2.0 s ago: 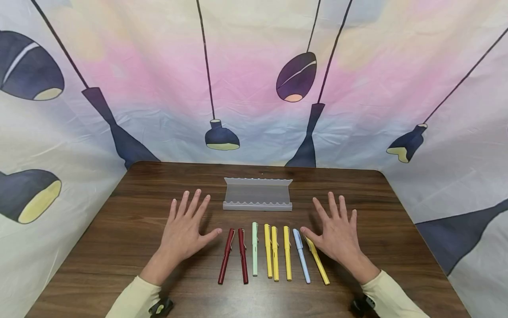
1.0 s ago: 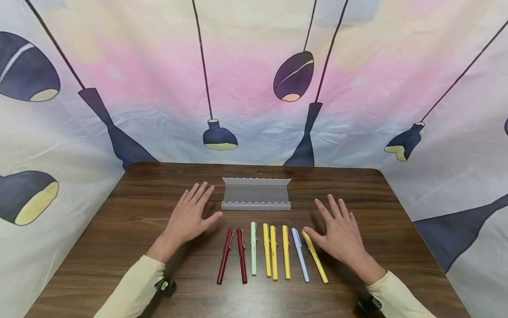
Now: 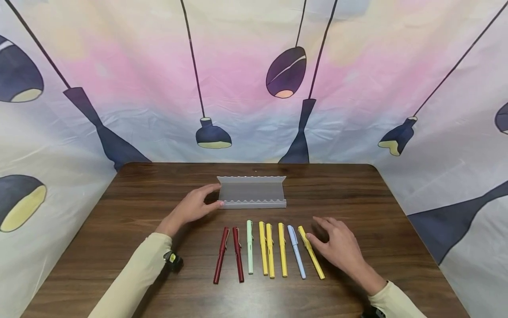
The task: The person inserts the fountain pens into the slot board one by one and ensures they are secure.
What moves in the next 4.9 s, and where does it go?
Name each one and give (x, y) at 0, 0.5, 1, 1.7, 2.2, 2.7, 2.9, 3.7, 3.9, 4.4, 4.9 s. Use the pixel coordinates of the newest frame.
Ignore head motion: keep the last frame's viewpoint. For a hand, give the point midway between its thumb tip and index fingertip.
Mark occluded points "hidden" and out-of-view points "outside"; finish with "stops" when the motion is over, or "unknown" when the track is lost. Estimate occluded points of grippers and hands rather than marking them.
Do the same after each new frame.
yellow fountain pen: (312, 253) (312, 253) (311, 251) (312, 252) (315, 250) (316, 234) (315, 225) (299, 194) (295, 188) (289, 179) (285, 178)
right hand: (305, 228) (299, 236) (296, 236) (298, 236) (302, 235) (302, 219) (302, 211) (292, 183) (288, 177) (284, 163) (280, 163)

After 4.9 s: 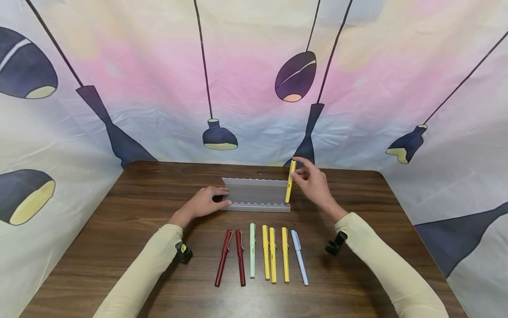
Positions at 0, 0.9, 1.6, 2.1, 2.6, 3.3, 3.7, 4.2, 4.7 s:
right hand: (286, 166) (282, 175) (281, 174) (286, 173) (294, 185) (293, 216) (290, 230) (287, 235) (286, 237)

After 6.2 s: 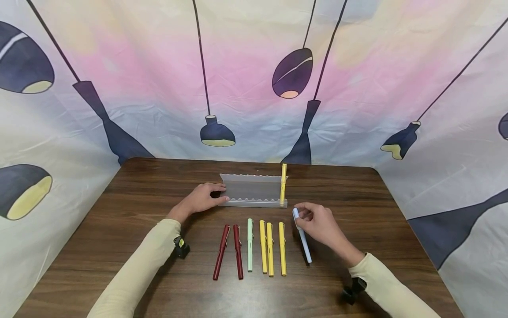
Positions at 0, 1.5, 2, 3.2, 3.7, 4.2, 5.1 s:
light blue fountain pen: (302, 236) (285, 185) (280, 180) (277, 186) stops
right hand: (290, 215) (280, 168) (275, 165) (270, 172) (271, 171) (272, 170) (282, 189)

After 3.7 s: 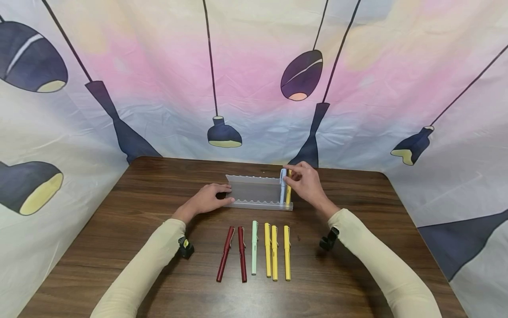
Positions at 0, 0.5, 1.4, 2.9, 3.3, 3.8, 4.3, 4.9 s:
yellow fountain pen: (287, 253) (287, 253) (287, 253) (287, 253) (288, 253) (288, 253) (290, 253) (295, 243)
right hand: (277, 173) (279, 172) (288, 192) (279, 229) (277, 231) (276, 231) (277, 231) (283, 222)

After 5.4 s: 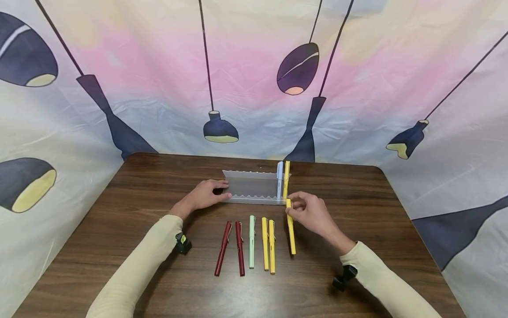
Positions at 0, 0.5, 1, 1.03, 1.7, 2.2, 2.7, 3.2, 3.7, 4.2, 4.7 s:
yellow fountain pen: (291, 227) (288, 216) (284, 203) (284, 201) (279, 184) (276, 178) (275, 179) stops
right hand: (281, 206) (278, 195) (276, 183) (276, 182) (273, 165) (271, 162) (268, 164) stops

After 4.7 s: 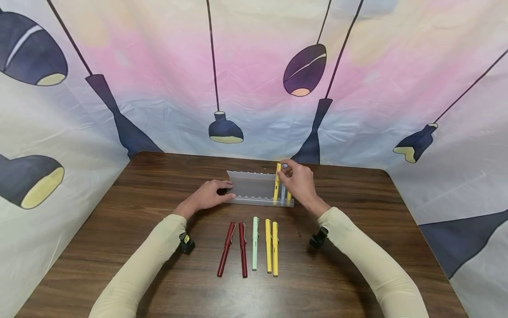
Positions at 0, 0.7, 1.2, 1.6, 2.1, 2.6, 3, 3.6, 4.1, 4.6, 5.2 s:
yellow fountain pen: (275, 249) (275, 249) (275, 249) (275, 249) (275, 249) (275, 248) (276, 249) (277, 247) (280, 246) (283, 245) (286, 237)
right hand: (274, 167) (279, 172) (279, 192) (273, 212) (268, 225) (267, 228) (266, 230) (268, 231) (269, 229) (271, 226) (274, 219)

